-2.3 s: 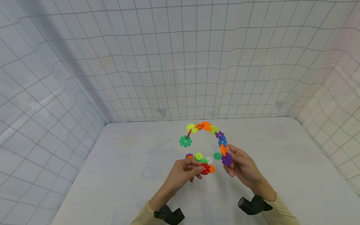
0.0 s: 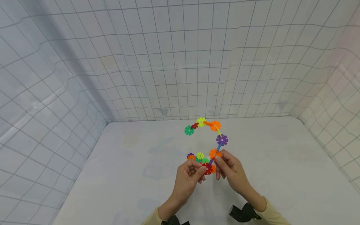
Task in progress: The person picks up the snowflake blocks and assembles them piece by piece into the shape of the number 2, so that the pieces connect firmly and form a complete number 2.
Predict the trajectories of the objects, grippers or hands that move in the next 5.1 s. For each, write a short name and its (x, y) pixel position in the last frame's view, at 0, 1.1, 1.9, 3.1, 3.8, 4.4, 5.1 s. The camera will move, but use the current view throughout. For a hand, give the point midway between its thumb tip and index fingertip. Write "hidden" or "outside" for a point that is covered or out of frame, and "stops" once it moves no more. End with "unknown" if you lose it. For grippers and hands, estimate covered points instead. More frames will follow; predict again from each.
multicolored snowflake block chain: (222, 140) (217, 136) (226, 128) (225, 129) (227, 130) (229, 133) (228, 133)
red snowflake block: (208, 169) (206, 167) (214, 157) (214, 157) (214, 157) (211, 159) (212, 160)
orange snowflake block: (191, 158) (191, 158) (191, 158) (194, 160) (205, 164) (206, 167) (207, 168)
left hand: (200, 168) (198, 166) (184, 154) (189, 161) (199, 168) (200, 169) (201, 170)
right hand: (210, 161) (203, 169) (212, 160) (211, 160) (211, 160) (208, 164) (209, 166)

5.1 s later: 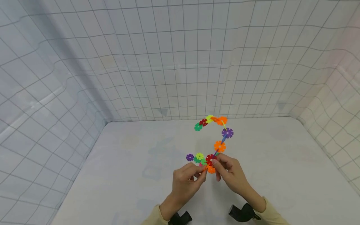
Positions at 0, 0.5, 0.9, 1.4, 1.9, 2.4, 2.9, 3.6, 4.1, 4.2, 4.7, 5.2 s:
multicolored snowflake block chain: (227, 133) (230, 135) (229, 134) (231, 132) (229, 129) (224, 128) (225, 127) (230, 126) (235, 126) (237, 127) (240, 127) (240, 128)
red snowflake block: (211, 160) (211, 160) (212, 158) (213, 155) (214, 153) (221, 153) (222, 154) (222, 153) (221, 152) (220, 152) stops
orange snowflake block: (206, 168) (206, 167) (207, 166) (209, 162) (210, 160) (220, 162) (221, 163) (221, 162) (219, 161) (218, 160) (216, 161) (214, 162)
purple snowflake block: (190, 157) (190, 157) (190, 157) (190, 157) (190, 157) (188, 157) (189, 158) (203, 161) (208, 167) stops
left hand: (200, 170) (201, 170) (201, 171) (187, 160) (184, 155) (184, 157) (186, 157) (196, 162) (201, 170) stops
right hand: (208, 166) (208, 166) (208, 165) (209, 161) (210, 159) (215, 155) (216, 155) (217, 155) (216, 155) (217, 157) (217, 159) (216, 160)

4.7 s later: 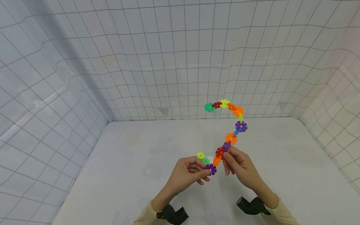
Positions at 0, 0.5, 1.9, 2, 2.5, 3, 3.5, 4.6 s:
multicolored snowflake block chain: (241, 127) (241, 128) (237, 129) (237, 130) (240, 131) (239, 131) (239, 133) (223, 134)
red snowflake block: (220, 153) (220, 154) (219, 155) (219, 155) (218, 156) (218, 156) (216, 156) (210, 159)
orange snowflake block: (217, 161) (215, 162) (214, 162) (214, 162) (214, 163) (213, 162) (212, 163) (207, 167)
purple snowflake block: (210, 169) (210, 169) (210, 170) (209, 170) (208, 169) (208, 169) (207, 169) (203, 172)
right hand: (218, 159) (217, 160) (215, 161) (214, 160) (215, 162) (215, 162) (214, 163) (207, 165)

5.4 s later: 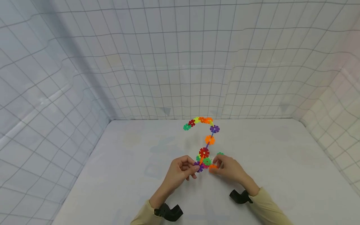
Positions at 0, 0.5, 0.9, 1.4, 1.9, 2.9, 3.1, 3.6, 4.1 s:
orange snowflake block: (213, 167) (214, 168) (213, 173) (211, 165) (208, 162) (205, 166) (205, 167) (204, 170) (203, 166)

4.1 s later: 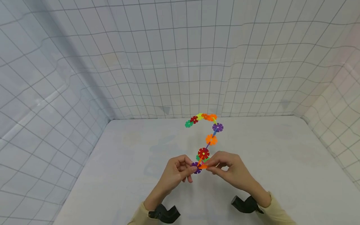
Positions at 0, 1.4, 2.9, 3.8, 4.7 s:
multicolored snowflake block chain: (218, 128) (208, 122) (216, 126) stops
red snowflake block: (204, 153) (196, 147) (199, 152) stops
orange snowflake block: (200, 162) (192, 155) (196, 160) stops
purple snowflake block: (196, 167) (189, 162) (191, 166) stops
orange snowflake block: (202, 167) (197, 160) (200, 165) stops
teal green snowflake block: hidden (221, 157) (210, 163) stops
left hand: (189, 168) (182, 163) (184, 166) (185, 167) (186, 169)
right hand: (202, 168) (218, 156) (207, 161) (207, 165) (207, 166)

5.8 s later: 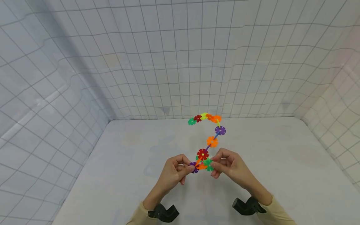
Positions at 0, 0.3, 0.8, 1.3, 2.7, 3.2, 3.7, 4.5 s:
multicolored snowflake block chain: (220, 131) (215, 127) (207, 123) (207, 122) (213, 126) (217, 129) stops
red snowflake block: (203, 154) (199, 151) (192, 147) (192, 146) (196, 149) (199, 152) stops
orange snowflake block: (199, 162) (194, 159) (189, 155) (188, 154) (192, 157) stops
purple snowflake block: (194, 167) (190, 165) (185, 161) (185, 160) (189, 163) stops
orange snowflake block: (202, 166) (197, 163) (193, 159) (192, 159) (196, 163) stops
teal green snowflake block: (209, 165) (205, 161) (200, 157) (200, 156) (204, 160) stops
light green snowflake block: hidden hidden (208, 161) (210, 165) (217, 159) (215, 162) stops
left hand: (187, 168) (183, 165) (178, 161) (178, 161) (181, 164) stops
right hand: (207, 164) (208, 155) (200, 162) (203, 166) (215, 159) (214, 163) (214, 167) (212, 165)

